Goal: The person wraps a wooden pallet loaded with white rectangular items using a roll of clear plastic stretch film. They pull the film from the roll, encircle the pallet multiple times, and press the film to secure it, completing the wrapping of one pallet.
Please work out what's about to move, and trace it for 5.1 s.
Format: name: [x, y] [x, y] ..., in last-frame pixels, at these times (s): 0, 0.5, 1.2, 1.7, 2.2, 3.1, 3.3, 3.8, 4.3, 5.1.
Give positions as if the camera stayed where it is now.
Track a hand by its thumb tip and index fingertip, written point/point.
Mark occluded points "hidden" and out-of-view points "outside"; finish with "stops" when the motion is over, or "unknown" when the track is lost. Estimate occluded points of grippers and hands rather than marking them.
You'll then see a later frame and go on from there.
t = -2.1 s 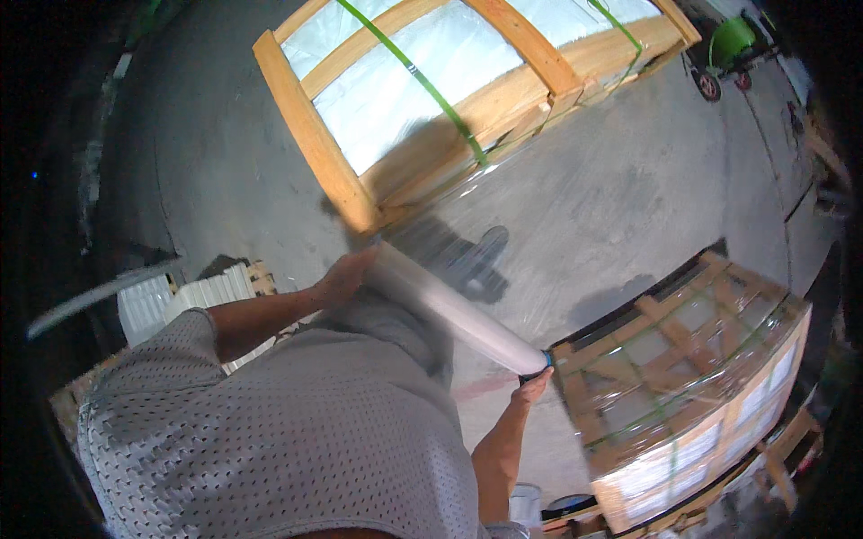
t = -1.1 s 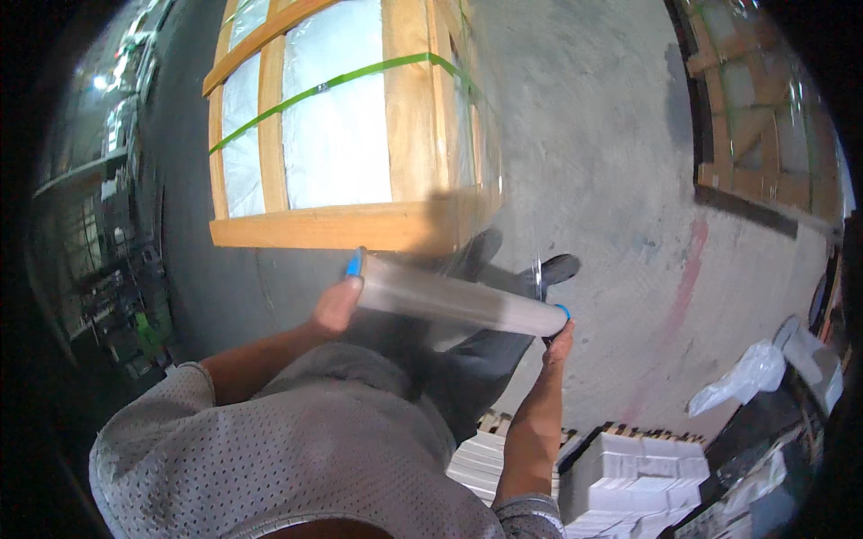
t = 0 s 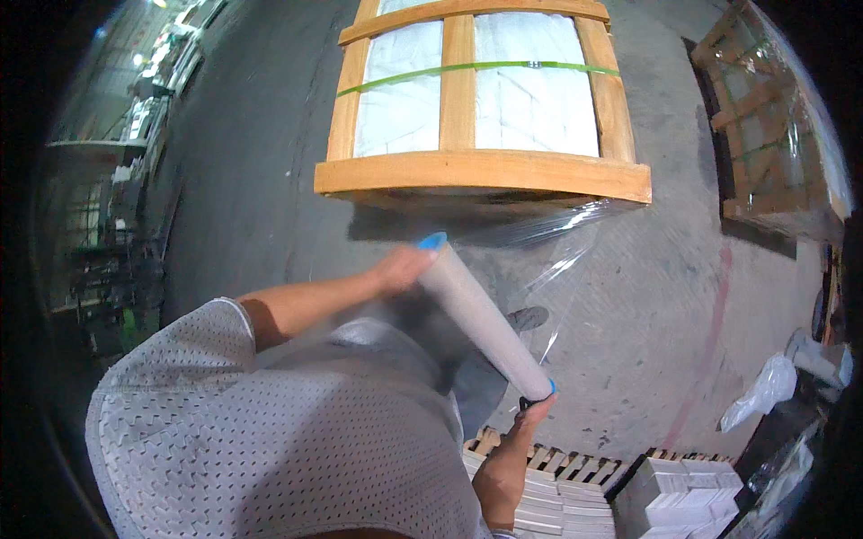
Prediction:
roll of clear stretch film with blue end grips: [485, 321] [392, 301] [327, 254] [325, 194] [327, 161] [292, 126] [298, 106] [310, 58] [323, 19] outside
left hand: [429, 257]/[426, 265] [342, 222]/[340, 234] [287, 186]/[287, 191] [297, 139]/[295, 136] [295, 122]/[302, 116] [292, 66]/[291, 71] [306, 48]/[304, 52] [323, 7]/[328, 13] outside outside
right hand: [556, 396]/[546, 386] [450, 397]/[445, 386] [371, 332]/[371, 323] [349, 271]/[348, 264] [336, 236]/[339, 231] [273, 203]/[282, 201] [269, 177]/[278, 177] [269, 117]/[277, 121] [286, 70]/[295, 72] [339, 19]/[348, 20]

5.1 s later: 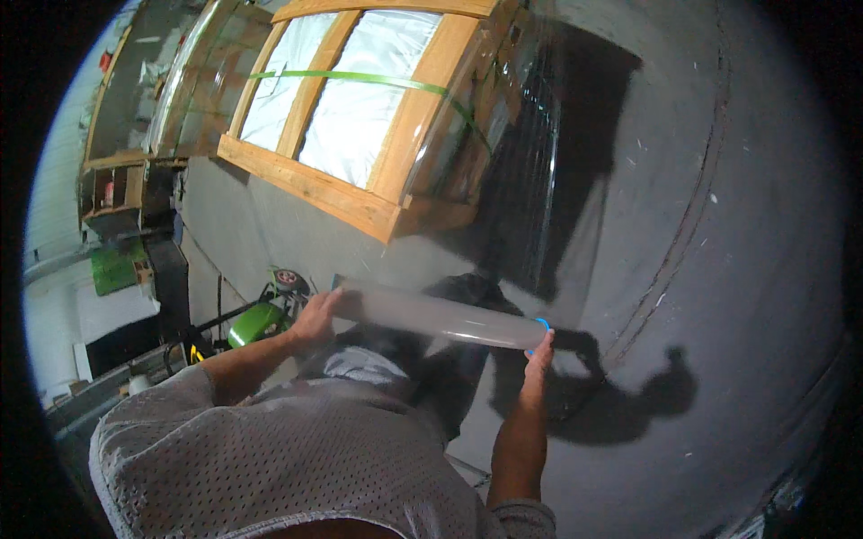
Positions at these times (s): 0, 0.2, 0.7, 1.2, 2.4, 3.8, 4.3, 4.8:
roll of clear stretch film with blue end grips: [440, 315] [421, 310] [376, 281] [341, 264] [261, 240] [256, 125] [259, 104] [252, 79]
left hand: [339, 294]/[341, 300] [326, 287]/[324, 292] [300, 246]/[296, 248] [280, 215]/[276, 214] [222, 190]/[220, 191] [225, 102]/[235, 103] [226, 81]/[231, 80] [243, 41]/[252, 39]
right hand: [553, 330]/[544, 332] [527, 328]/[519, 328] [448, 326]/[457, 321] [409, 327]/[403, 322] [301, 317]/[306, 312] [273, 186]/[281, 177] [260, 150]/[265, 160] [232, 139]/[242, 134]

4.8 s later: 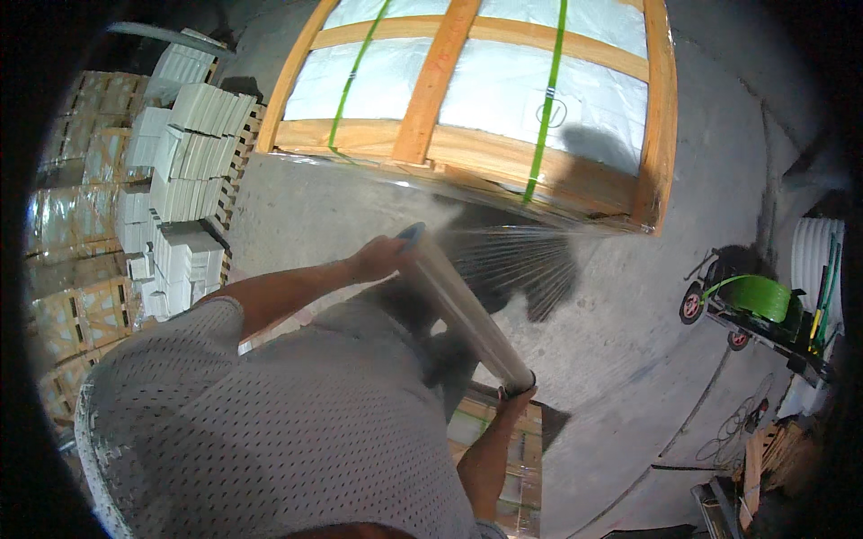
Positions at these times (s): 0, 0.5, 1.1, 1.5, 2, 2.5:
roll of clear stretch film with blue end grips: [467, 311] [416, 276] [337, 254] [292, 254] [266, 229] [263, 201]
left hand: [417, 251]/[411, 254] [366, 197]/[362, 202] [297, 179]/[303, 182] [259, 183]/[265, 185] [245, 161]/[246, 168] [246, 134]/[249, 141]
right hand: [539, 387]/[528, 378] [463, 373]/[465, 374] [375, 358]/[381, 347] [331, 347]/[335, 334] [292, 321]/[301, 312] [286, 284]/[290, 274]

